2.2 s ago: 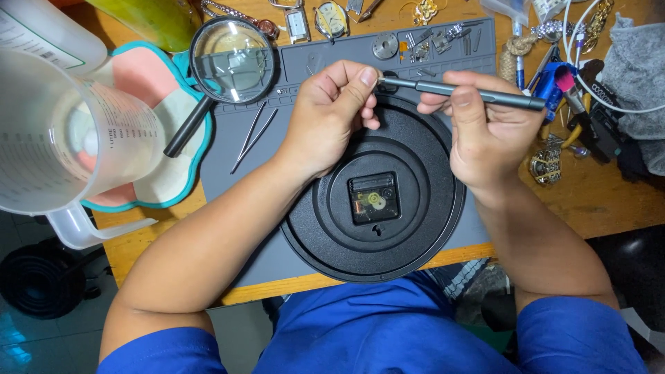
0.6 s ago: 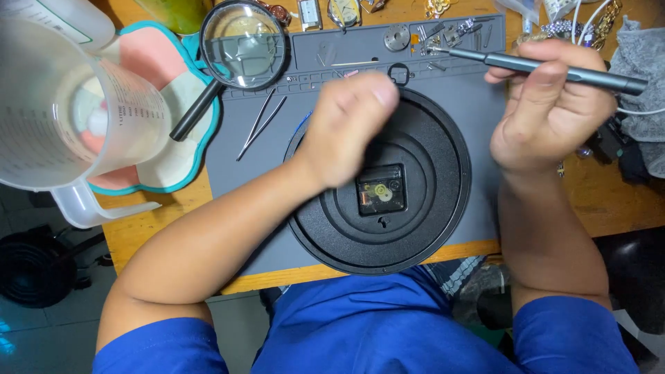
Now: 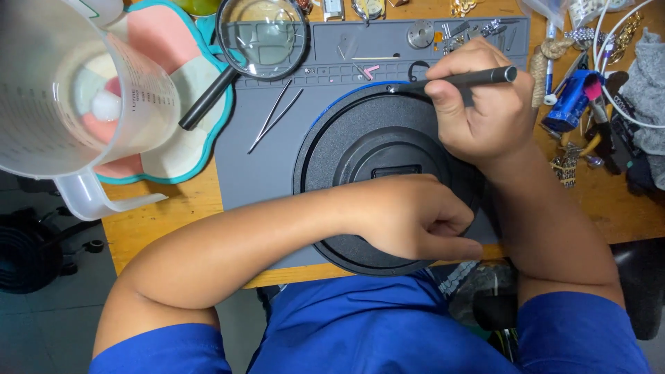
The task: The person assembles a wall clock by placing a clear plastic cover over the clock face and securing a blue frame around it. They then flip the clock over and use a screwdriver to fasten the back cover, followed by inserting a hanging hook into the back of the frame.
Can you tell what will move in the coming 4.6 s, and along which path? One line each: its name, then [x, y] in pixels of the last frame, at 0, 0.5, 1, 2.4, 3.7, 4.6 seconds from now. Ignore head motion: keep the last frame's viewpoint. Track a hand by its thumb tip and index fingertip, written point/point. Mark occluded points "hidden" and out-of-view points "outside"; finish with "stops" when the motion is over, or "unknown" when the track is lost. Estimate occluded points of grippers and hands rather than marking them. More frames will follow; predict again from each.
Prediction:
dark gray precision screwdriver: [457, 80] [433, 53] [423, 63] [426, 60] [428, 58] [437, 56]
right hand: [434, 82]/[434, 70] [407, 57]/[409, 46] [404, 73]/[410, 60] [412, 67]/[412, 55] [426, 63]/[414, 41] [417, 62]/[417, 42]

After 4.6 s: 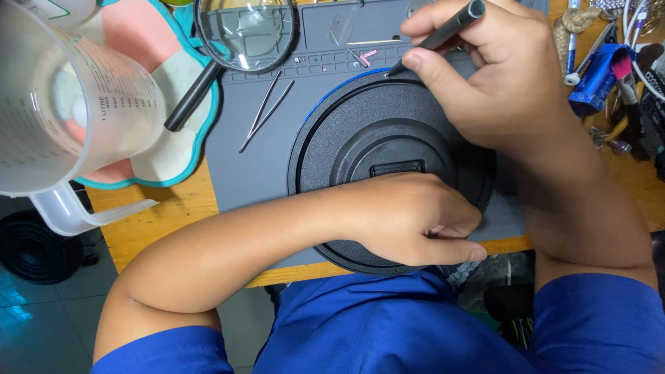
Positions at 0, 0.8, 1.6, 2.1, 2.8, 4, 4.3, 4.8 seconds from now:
dark gray precision screwdriver: [433, 41] [429, 40] [418, 42] [425, 41] [428, 44] [424, 48] [432, 43] [421, 42]
left hand: [480, 254]/[435, 237] [481, 253]/[437, 236] [478, 254]/[437, 238] [479, 255]/[435, 238] [481, 253]/[436, 237] [451, 50]/[431, 43] [435, 48]/[457, 16] [440, 57]/[440, 13]
right hand: [412, 48]/[410, 24] [422, 44]/[440, 1] [412, 47]/[445, 7] [418, 47]/outside [415, 51]/[457, 10] [414, 49]/[469, 16] [419, 50]/[484, 11] [409, 53]/[476, 17]

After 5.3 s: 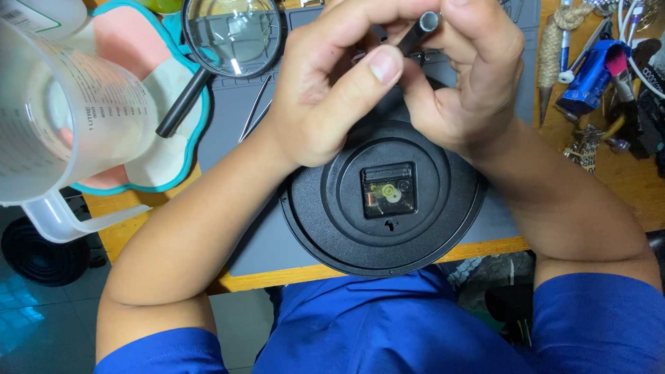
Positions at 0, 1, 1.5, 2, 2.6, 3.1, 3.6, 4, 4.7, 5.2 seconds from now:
dark gray precision screwdriver: [410, 41] [408, 47] [415, 48] [412, 51] [411, 52] [403, 58] [408, 54] [407, 49] [428, 42] [417, 46]
left hand: [387, 54]/[420, 6] outside/[324, 4] [342, 2]/[335, 14] [347, 2]/[338, 21] [351, 5]/[347, 25] [356, 5]/[349, 29] stops
right hand: [393, 49]/[442, 8] [395, 50]/[443, 14] [389, 59]/[453, 20] [393, 69]/[445, 17] [392, 62]/[451, 27] [394, 62]/[436, 43] [394, 57]/[445, 35] [401, 54]/[449, 20] [423, 52]/[480, 10] [406, 50]/[464, 10]

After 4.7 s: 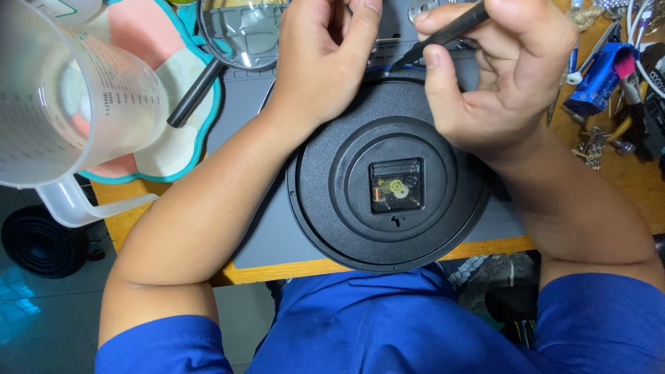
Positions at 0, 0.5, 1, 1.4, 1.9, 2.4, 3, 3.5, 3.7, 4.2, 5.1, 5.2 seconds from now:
dark gray precision screwdriver: [442, 36] [430, 41] [424, 53] [422, 44] [441, 54] [437, 39] [440, 27] [432, 34] [434, 29] [439, 31] [570, 15] outside
small silver screw: [387, 74] [386, 73] [384, 75] [387, 74] [386, 73] [383, 75] [385, 72] [384, 75] [384, 75] [386, 75] [449, 65] [488, 96]
left hand: outside/[362, 25] outside/[361, 27] outside/[369, 6] outside/[365, 8] [369, 0]/[363, 8] [369, 1]/[363, 9] [356, 70]/[389, 22] [360, 64]/[392, 22] [359, 65]/[391, 22] [358, 62]/[390, 20] outside/[361, 32] [384, 4]/[348, 47]
right hand: [436, 46]/[496, 4] [418, 45]/[480, 4] [404, 53]/[456, 31] [411, 60]/[458, 12] [409, 55]/[420, 22] [420, 45]/outside [425, 35]/outside [408, 46]/outside [420, 38]/outside [426, 40]/outside outside [652, 60]/outside

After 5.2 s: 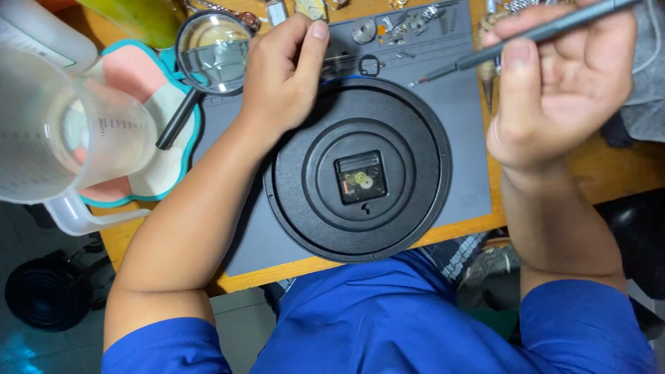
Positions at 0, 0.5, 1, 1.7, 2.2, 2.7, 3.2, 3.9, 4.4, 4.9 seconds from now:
dark gray precision screwdriver: [528, 38] [526, 152] [522, 149] [496, 166] [497, 165] [499, 167] [503, 154] stops
small silver screw: [412, 84] [454, 160] [452, 155] [456, 159] hidden hidden hidden hidden hidden hidden
left hand: [320, 26]/[300, 62] [332, 46]/[317, 73] [338, 48]/[322, 75] [412, 161]/[404, 146] [439, 212]/[446, 165] [540, 186]/[543, 160] [531, 168]/[532, 144] [533, 166]/[518, 150] [537, 164]/[524, 150] [535, 165]/[522, 155]
right hand: [519, 39]/outside [514, 147]/[558, 123] [513, 146]/[552, 124] [473, 166]/[494, 152] [462, 148]/[493, 157] [493, 157]/[490, 156] [495, 148]/[488, 148] [495, 147]/[487, 151] [495, 149]/[492, 155] [490, 147]/[504, 164]

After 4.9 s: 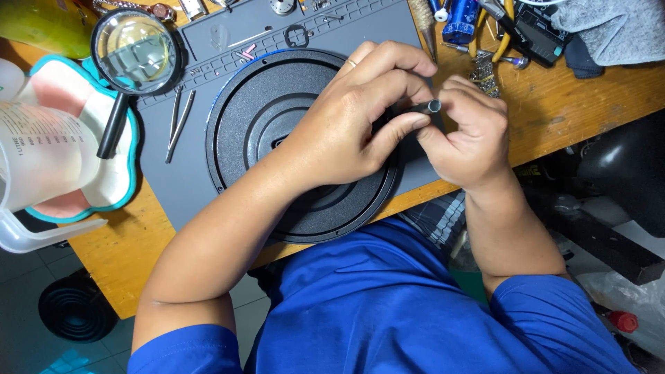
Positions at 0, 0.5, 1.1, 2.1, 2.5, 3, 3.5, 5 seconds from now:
dark gray precision screwdriver: [416, 109] [417, 109] [416, 108] [421, 110] [360, 121] [221, 103] [304, 106] [282, 121]
left hand: [429, 116]/[423, 108] [428, 116]/[425, 109] [424, 111]/[426, 107] [430, 127]/[443, 97] [364, 125]/[387, 106] [204, 70]/[253, 78] [316, 101]/[329, 110] [331, 99]/[324, 90]
right hand: [412, 104]/[431, 120] [412, 104]/[430, 118] [415, 103]/[428, 112] [418, 104]/[426, 114] [372, 161]/[384, 123] [505, 57]/[528, 19] [455, 66]/[465, 51] unknown

